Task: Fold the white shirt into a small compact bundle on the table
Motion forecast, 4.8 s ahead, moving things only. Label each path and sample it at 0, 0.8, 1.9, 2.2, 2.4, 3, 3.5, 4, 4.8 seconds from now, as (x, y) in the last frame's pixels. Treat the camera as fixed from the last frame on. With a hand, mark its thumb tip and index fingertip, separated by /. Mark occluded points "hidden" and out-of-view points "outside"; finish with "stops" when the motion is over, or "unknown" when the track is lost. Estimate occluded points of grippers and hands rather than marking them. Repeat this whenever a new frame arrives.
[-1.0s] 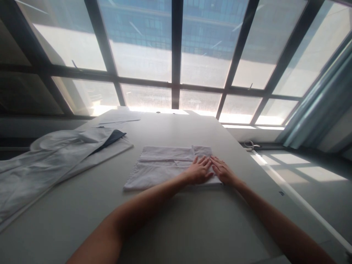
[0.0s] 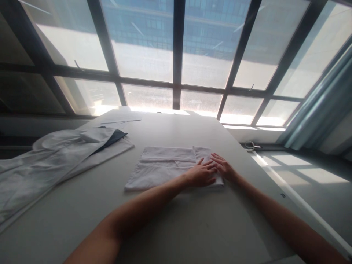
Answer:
white shirt: (174, 167) (173, 168) (174, 168) (176, 169) (175, 168) (177, 168) (178, 170) (178, 170) (191, 170)
left hand: (216, 180)/(220, 172) (215, 190)/(220, 173) (211, 196)/(224, 184) (202, 183)/(213, 183) (203, 191)/(213, 185) (182, 190)/(186, 169) (140, 165)/(139, 158) (148, 158)/(141, 163) (186, 158)/(184, 160)
right hand: (214, 164)/(209, 157) (222, 186)/(212, 169) (208, 150)/(206, 145) (208, 151)/(205, 145) (201, 153)/(198, 146) (198, 153)/(198, 150) stops

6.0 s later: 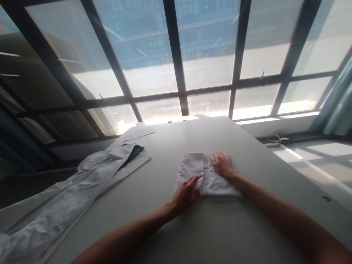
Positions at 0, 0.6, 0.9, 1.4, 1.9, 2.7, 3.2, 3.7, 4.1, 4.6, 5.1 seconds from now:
left hand: (198, 190)/(204, 176) (197, 196)/(205, 186) (182, 192)/(191, 179) (179, 190)/(192, 181) (189, 210)/(197, 192) (189, 155)/(188, 157) (187, 155)/(186, 157) (201, 164)/(200, 156) (204, 166)/(202, 158) (205, 168)/(204, 160) (196, 186)/(197, 174)
right hand: (212, 158)/(212, 155) (212, 158)/(212, 155) (212, 158)/(212, 154) (212, 158)/(212, 154) (211, 159)/(211, 154) (205, 164)/(201, 158) (202, 195)/(202, 198) (199, 179)/(198, 182) (209, 164)/(207, 156) stops

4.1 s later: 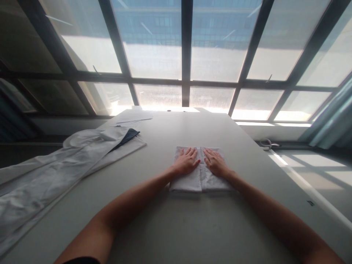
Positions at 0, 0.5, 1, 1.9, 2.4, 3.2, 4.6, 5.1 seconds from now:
white shirt: (201, 169) (201, 168) (202, 168) (202, 169) (203, 169) (202, 167) (185, 170) (188, 169)
left hand: (200, 160)/(199, 151) (202, 162)/(201, 154) (191, 178)/(193, 166) (199, 155)/(197, 148) (203, 160)/(201, 152) unknown
right hand: (206, 158)/(204, 150) (205, 158)/(203, 150) (205, 158)/(203, 151) (204, 158)/(202, 150) (213, 151)/(209, 147) (220, 158)/(219, 155) (183, 149)/(181, 147) (189, 156)/(189, 149)

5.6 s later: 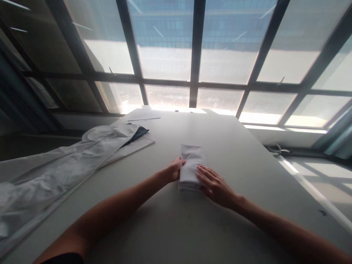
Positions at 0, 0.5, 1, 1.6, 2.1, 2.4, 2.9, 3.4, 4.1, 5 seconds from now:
white shirt: (193, 167) (195, 168) (197, 169) (200, 164) (197, 166) (195, 163) (196, 165) (199, 164) (211, 167) (212, 166)
left hand: (190, 160)/(189, 154) (185, 151)/(183, 137) (202, 153)/(205, 150) (203, 156)/(205, 154) (193, 151)/(194, 147) (183, 148)/(185, 146) (184, 148)/(185, 147) (182, 150)/(181, 153) (181, 151)/(182, 153) unknown
right hand: (203, 187)/(194, 176) (214, 186)/(200, 176) (202, 190)/(192, 183) (223, 148)/(218, 145) (217, 162)/(217, 156) (212, 167)/(210, 157) (201, 194)/(202, 187) (212, 178)/(205, 178) (202, 182)/(202, 166) (230, 171)/(232, 162)

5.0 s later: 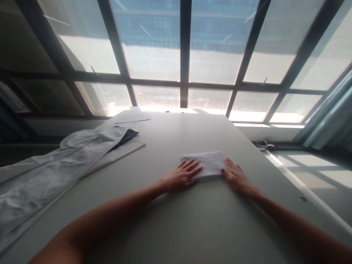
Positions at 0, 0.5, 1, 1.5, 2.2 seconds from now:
white shirt: (205, 165) (203, 166) (210, 155) (222, 137) (226, 132)
right hand: (222, 169)/(224, 159) (221, 175)/(221, 160) (215, 164)/(206, 157) (211, 144)/(212, 137) (216, 139)/(217, 133)

